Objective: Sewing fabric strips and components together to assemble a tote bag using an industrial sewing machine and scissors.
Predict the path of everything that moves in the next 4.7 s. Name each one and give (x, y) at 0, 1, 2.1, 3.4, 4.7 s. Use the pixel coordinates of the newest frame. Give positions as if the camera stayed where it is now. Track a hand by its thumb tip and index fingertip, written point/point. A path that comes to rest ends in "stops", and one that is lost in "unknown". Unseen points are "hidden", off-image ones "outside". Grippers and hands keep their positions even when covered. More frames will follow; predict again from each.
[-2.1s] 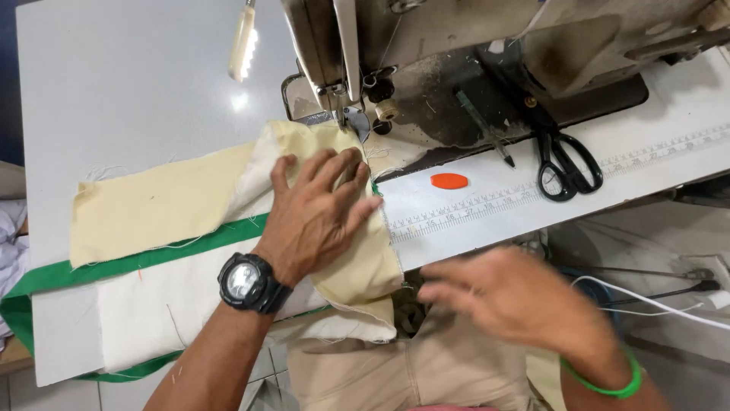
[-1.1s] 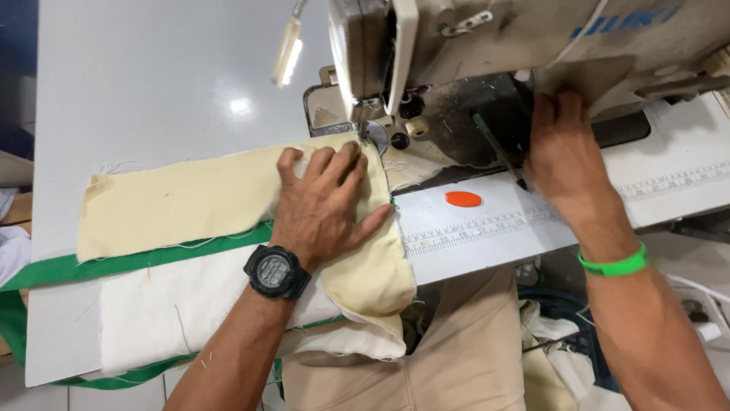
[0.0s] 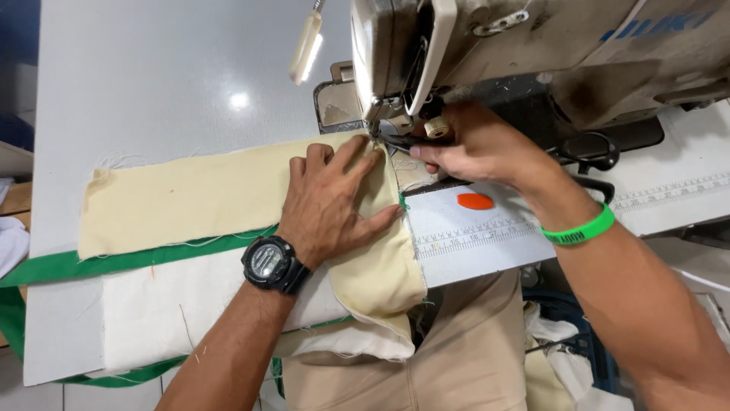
left hand: (398, 213)/(379, 154) (400, 214)/(385, 157) (400, 213)/(386, 158) (386, 168)/(367, 168) (388, 177)/(373, 159)
right hand: (411, 156)/(417, 153) (392, 148)/(416, 125) (391, 151)/(424, 145) (386, 138)/(413, 150) (392, 148)/(417, 150)

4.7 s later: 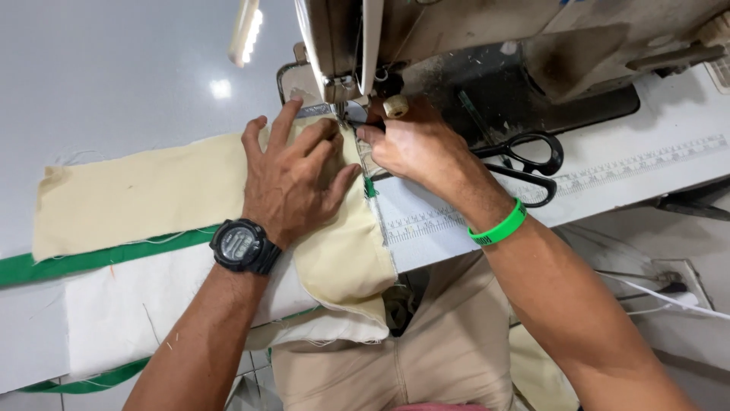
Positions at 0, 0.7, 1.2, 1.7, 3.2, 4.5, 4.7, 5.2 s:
black tailor scissors: (465, 152) (580, 142) (571, 139) (571, 139) (571, 139) (461, 160) stops
right hand: (357, 132)/(383, 133) (547, 117)/(516, 67) (423, 147)/(434, 155) (390, 126)/(388, 111) (381, 121)/(349, 108) (358, 139)/(362, 128) (357, 138)/(353, 133) (368, 139)/(363, 129)

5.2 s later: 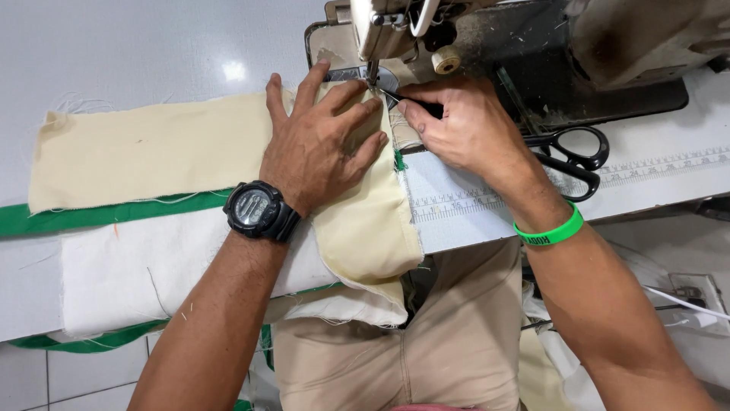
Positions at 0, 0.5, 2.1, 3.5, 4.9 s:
black tailor scissors: (508, 137) (507, 131) (506, 122) (590, 96) (590, 96)
cream tote bag fabric with green straps: (222, 212) (225, 210) (227, 211) (238, 203) (257, 218)
left hand: (384, 139)/(378, 102) (383, 137)/(379, 102) (386, 141)/(360, 125) (403, 150)/(381, 121) (416, 214)/(405, 189)
right hand: (402, 104)/(394, 96) (399, 103)/(390, 91) (392, 96)/(395, 97) (398, 237)/(407, 214) (394, 325)/(406, 336)

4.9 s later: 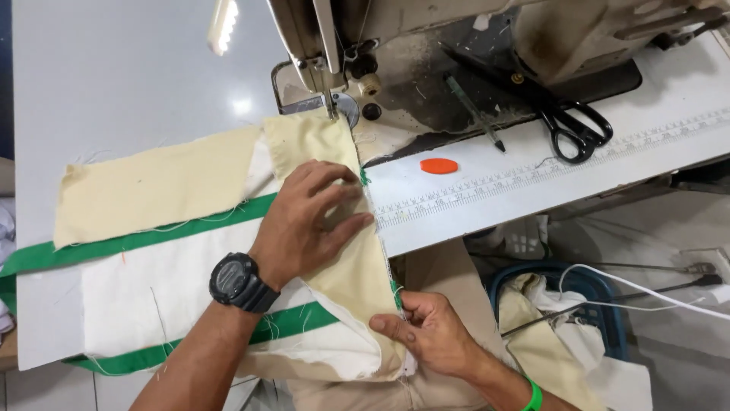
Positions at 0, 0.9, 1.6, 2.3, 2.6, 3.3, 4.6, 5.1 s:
cream tote bag fabric with green straps: (234, 237) (213, 231) (220, 232) (223, 229) (226, 235) (226, 218) (227, 213) (225, 210)
left hand: (372, 218)/(359, 197) (363, 216)/(350, 186) (362, 182)/(340, 130) (260, 109)/(255, 106) (284, 125)/(286, 90) (257, 98)/(271, 95) (301, 116)/(296, 93) (343, 144)/(336, 123)
right hand: (374, 323)/(388, 332) (391, 256)/(368, 250) (384, 248)/(369, 254) (379, 243)/(368, 251) (383, 241)/(369, 250) (387, 237)/(374, 250) stops

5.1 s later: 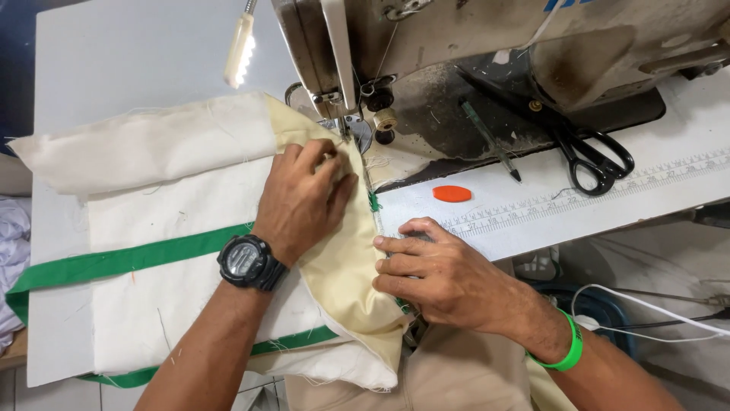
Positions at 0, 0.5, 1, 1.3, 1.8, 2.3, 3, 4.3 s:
cream tote bag fabric with green straps: (232, 242) (231, 243) (229, 243) (227, 247) (220, 248) (210, 245) (214, 237) (223, 238)
left hand: (352, 174)/(346, 153) (350, 172)/(343, 161) (348, 179)/(352, 150) (349, 185)/(351, 148) (344, 190)/(350, 152) (343, 195)/(356, 168) (369, 219)/(356, 190) (377, 218)/(353, 155)
right hand: (392, 272)/(384, 286) (397, 271)/(384, 286) (397, 273)/(383, 288) (396, 274)/(384, 289) (393, 278)/(379, 290) (381, 288)/(367, 290) (380, 289)/(370, 286) (389, 292)/(379, 295)

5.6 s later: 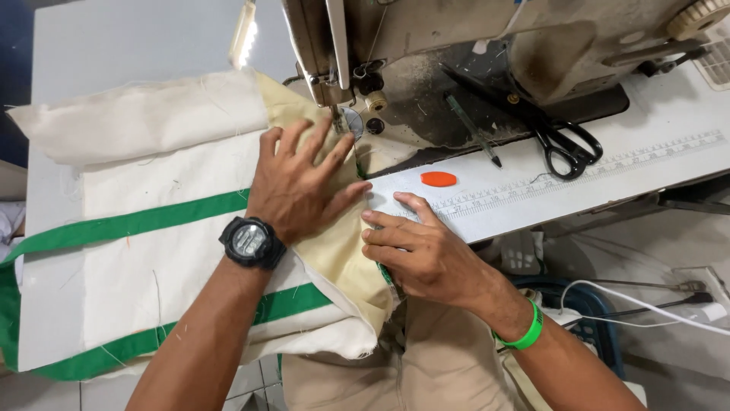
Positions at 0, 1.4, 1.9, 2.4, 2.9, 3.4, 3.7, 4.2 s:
cream tote bag fabric with green straps: (222, 219) (227, 218) (243, 232) (241, 246) (244, 261) (235, 249) (234, 244) (221, 247)
left hand: (365, 182)/(348, 138) (351, 221)/(352, 196) (322, 365)/(299, 328) (373, 377)/(373, 372) outside (358, 404)/(364, 379) (224, 323)/(193, 287) (252, 230)/(232, 213)
right hand: (385, 244)/(369, 250) (397, 302)/(381, 298) (421, 318)/(421, 307) (393, 326)/(401, 330) (401, 362)/(401, 367) (392, 364)/(389, 358) (392, 362)/(393, 360) (379, 370)/(380, 373)

